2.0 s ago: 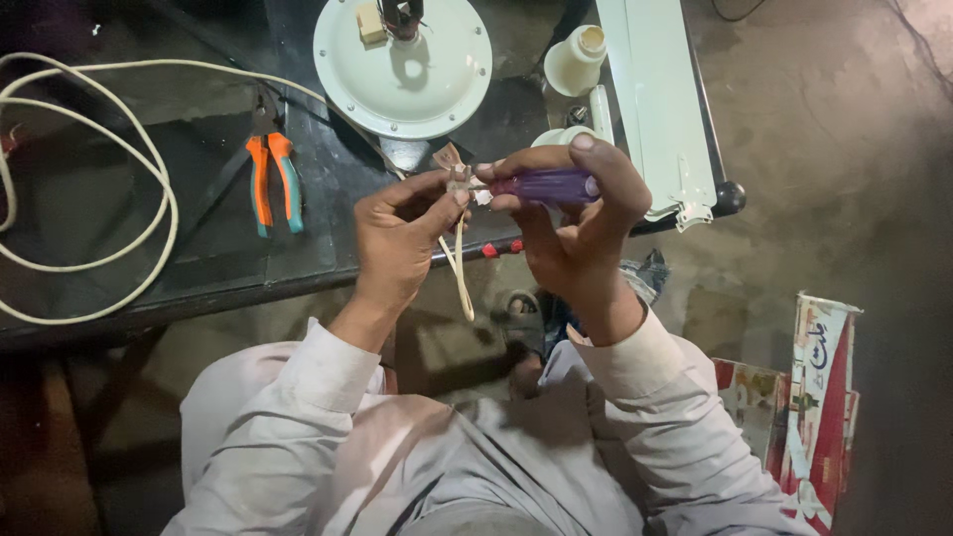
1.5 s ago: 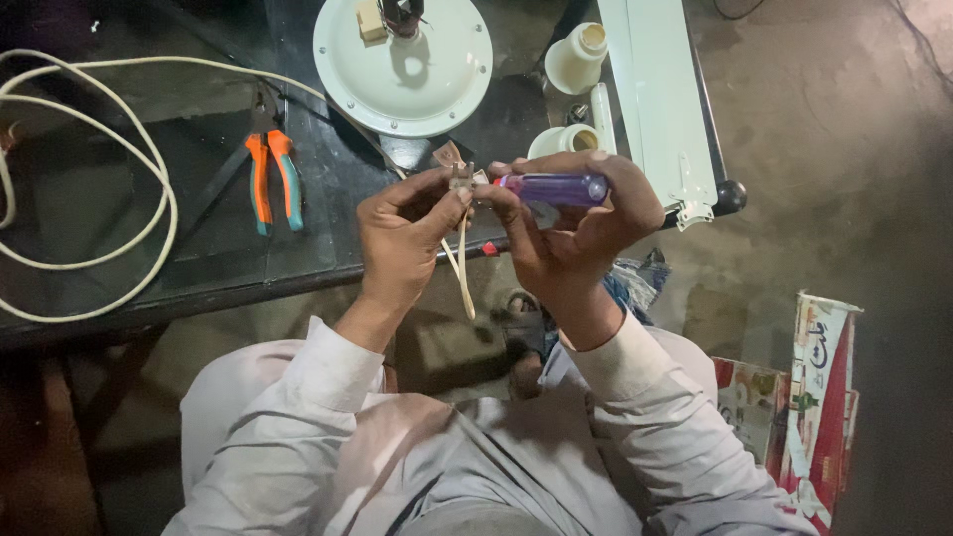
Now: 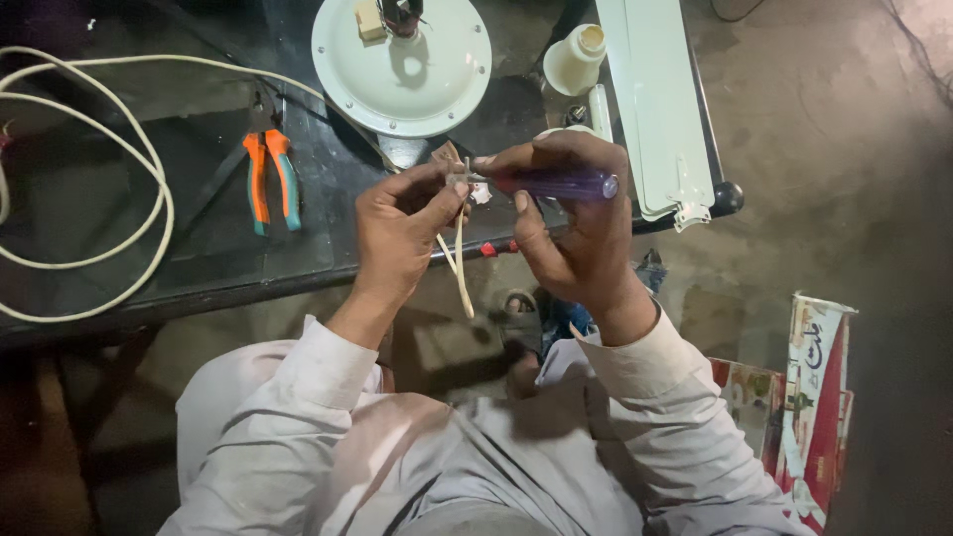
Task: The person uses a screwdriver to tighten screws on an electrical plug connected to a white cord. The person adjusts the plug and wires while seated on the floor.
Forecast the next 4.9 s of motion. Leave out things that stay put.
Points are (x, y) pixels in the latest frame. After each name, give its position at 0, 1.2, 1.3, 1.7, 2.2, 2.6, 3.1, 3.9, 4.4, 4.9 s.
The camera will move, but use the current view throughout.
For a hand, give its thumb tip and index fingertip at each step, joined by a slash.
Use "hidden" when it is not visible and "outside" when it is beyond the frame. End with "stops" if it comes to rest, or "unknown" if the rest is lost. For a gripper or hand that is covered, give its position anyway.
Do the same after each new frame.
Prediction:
purple-handled screwdriver: (551, 183) (545, 180) (549, 178) (546, 190) (549, 189) (551, 172) (615, 156) (502, 189) stops
white electrical cord: (460, 277) (456, 277) (456, 276) (456, 277) (452, 279) (455, 280) (455, 274) (473, 276) (482, 277) (494, 277)
left hand: (462, 186)/(464, 165) (460, 184)/(464, 162) (464, 186)/(467, 167) (460, 189)/(466, 171) (460, 187)/(464, 165) (463, 186)/(464, 167) (454, 179)/(453, 158) (446, 177)/(451, 168) (448, 184)/(458, 172) (458, 179)/(465, 170)
right hand: (527, 194)/(551, 139) (522, 190)/(537, 158) (519, 193)/(534, 157) (518, 203)/(526, 169) (515, 198)/(538, 163) (506, 189)/(550, 152) (549, 164)/(605, 146) (465, 216)/(470, 210) (472, 205)/(475, 208) (478, 204)/(478, 210)

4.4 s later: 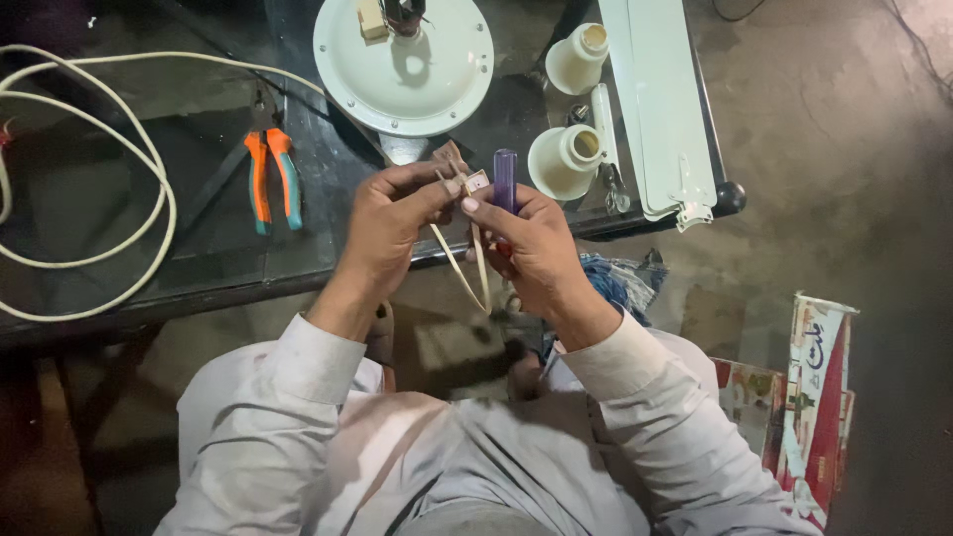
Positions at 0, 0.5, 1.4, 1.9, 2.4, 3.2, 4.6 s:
purple-handled screwdriver: (505, 185) (502, 185) (530, 169) (516, 183) (519, 191) (506, 210) (535, 200)
two-pin electrical plug: (454, 182) (463, 179) (493, 168) (482, 178) (486, 180) (476, 184) (483, 197)
beige plug casing half: (445, 153) (445, 153) (447, 174) (469, 193) (486, 194) (473, 193) (479, 205)
white electrical cord: (482, 277) (494, 277) (523, 268) (520, 272) (481, 280) (476, 280) (501, 280)
left hand: (448, 184)/(458, 172) (458, 179)/(465, 170) (445, 197)/(448, 162) (478, 216)/(472, 165) (481, 218)/(481, 170) (467, 205)/(473, 178) (474, 207)/(480, 183)
right hand: (472, 205)/(475, 208) (478, 204)/(478, 209) (508, 183)/(504, 195) (493, 197)/(488, 201) (497, 204)/(511, 185) (497, 218)/(500, 179) (493, 207)/(495, 184)

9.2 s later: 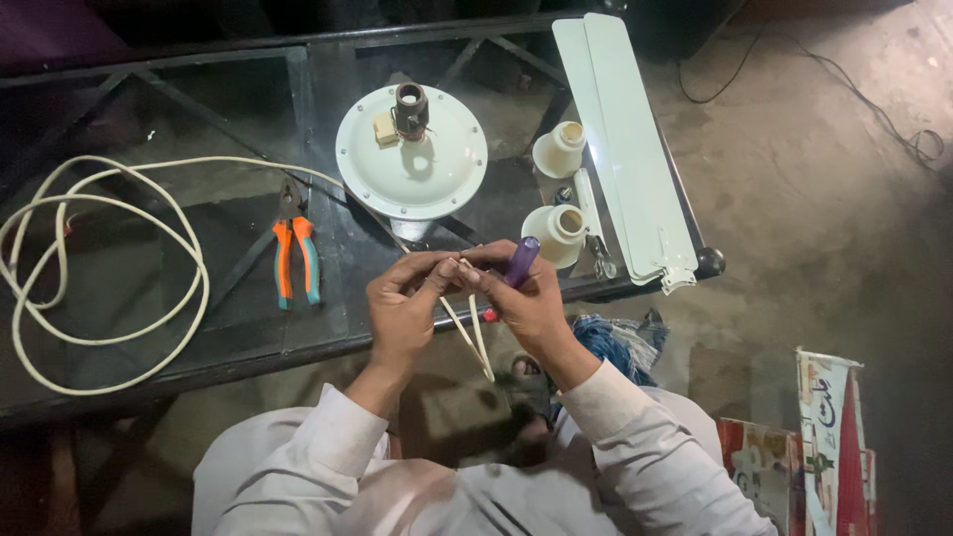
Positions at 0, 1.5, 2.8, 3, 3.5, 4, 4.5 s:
purple-handled screwdriver: (521, 265) (510, 266) (489, 252) (499, 245) (481, 288) (485, 315) (477, 305)
beige plug casing half: hidden hidden (477, 258) (473, 260) (456, 271) (454, 271) (461, 274)
right hand: (473, 273)/(466, 259) (470, 272)/(463, 258) (487, 270)/(501, 249) (498, 258)/(512, 245) (469, 281)/(470, 264) (473, 308)/(455, 270) (454, 290)/(459, 249)

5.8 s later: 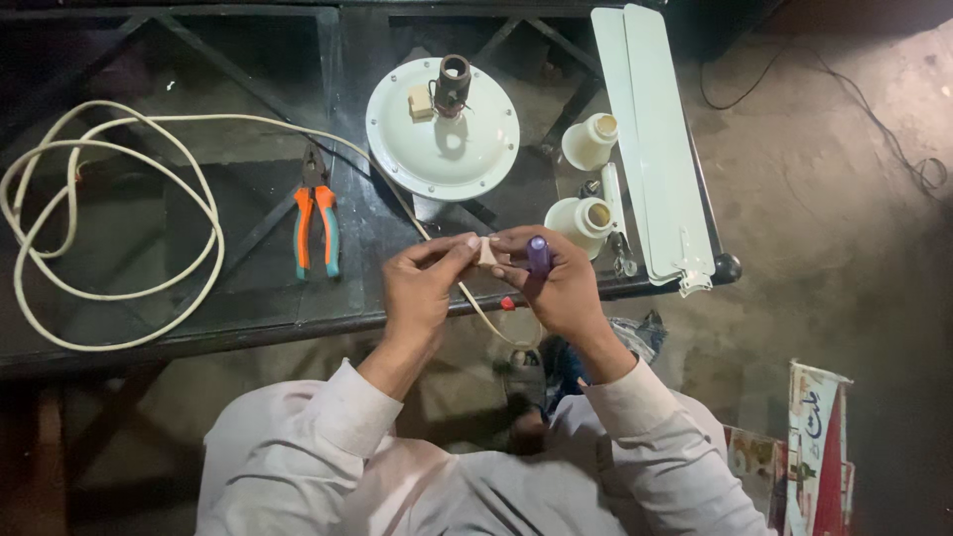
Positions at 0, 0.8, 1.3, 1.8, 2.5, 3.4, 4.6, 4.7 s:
purple-handled screwdriver: (538, 259) (523, 276) (526, 261) (520, 259) (529, 260) (458, 305) (491, 251) (486, 251)
two-pin electrical plug: (485, 253) (468, 250) (460, 254) (462, 263) (474, 241) (447, 231) stops
beige plug casing half: (487, 253) (470, 253) (461, 257) (463, 266) (475, 243) (448, 234) (439, 237) (444, 241)
white electrical cord: (485, 320) (490, 309) (501, 304) (505, 321) (495, 311) (454, 279) (447, 315) (450, 314)
left hand: (469, 243)/(472, 235) (458, 244)/(454, 228) (447, 245)/(447, 225) (458, 258)/(461, 227) (468, 244)/(468, 229) (434, 243)/(443, 236) stops
right hand: (495, 273)/(502, 246) (494, 292)/(494, 258) (487, 297)/(483, 277) (479, 276)/(474, 277) (485, 254)/(483, 252) (450, 287)/(464, 251) (508, 264)/(499, 251) (510, 264)/(497, 249)

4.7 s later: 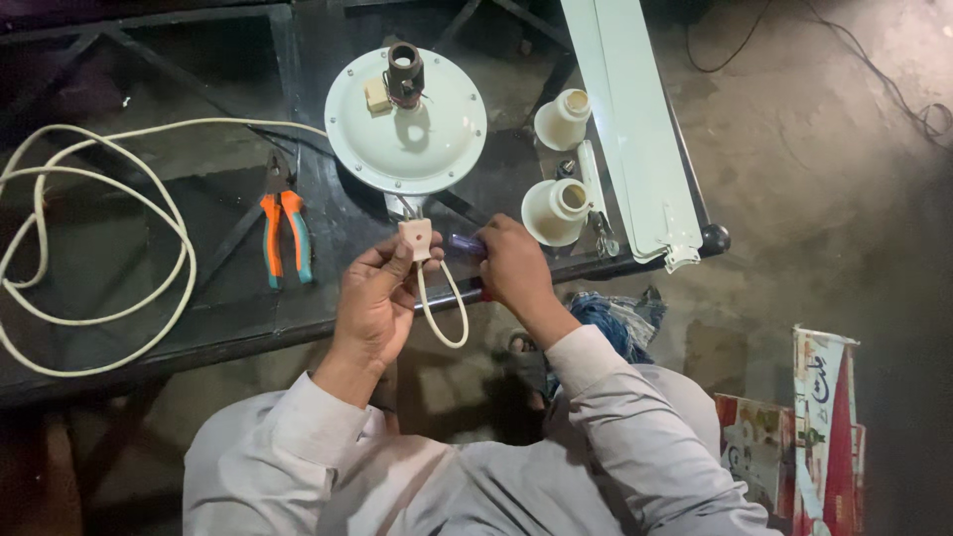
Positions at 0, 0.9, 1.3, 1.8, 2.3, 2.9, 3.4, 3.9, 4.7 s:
purple-handled screwdriver: (466, 244) (478, 240) (480, 239) (494, 226) (476, 230) (480, 276) (444, 301) (485, 263) (499, 234)
two-pin electrical plug: (415, 235) (436, 239) (443, 244) (447, 248) (440, 245) (431, 243) (427, 231) (444, 236) (446, 237)
beige plug casing half: (415, 238) (436, 242) (443, 247) (447, 250) (440, 248) (433, 246) (428, 233) (446, 236) (449, 239)
white electrical cord: (427, 313) (439, 318) (442, 321) (444, 323) (443, 322) (440, 320) (444, 276) (396, 204) (468, 313)
left hand: (405, 244)/(420, 233) (424, 259)/(432, 248) (433, 259)/(440, 253) (432, 263)/(441, 254) (428, 259)/(437, 252) (420, 252)/(428, 244) (420, 250)/(425, 242) (418, 250)/(428, 244) (432, 250)/(451, 245)
right hand: (491, 256)/(477, 242) (455, 254)/(467, 245) (465, 256)/(477, 236) (455, 257)/(473, 247) (449, 251)/(464, 235) (454, 259)/(454, 241) (436, 281)/(436, 239) (450, 256)/(456, 231) (458, 248)/(460, 244)

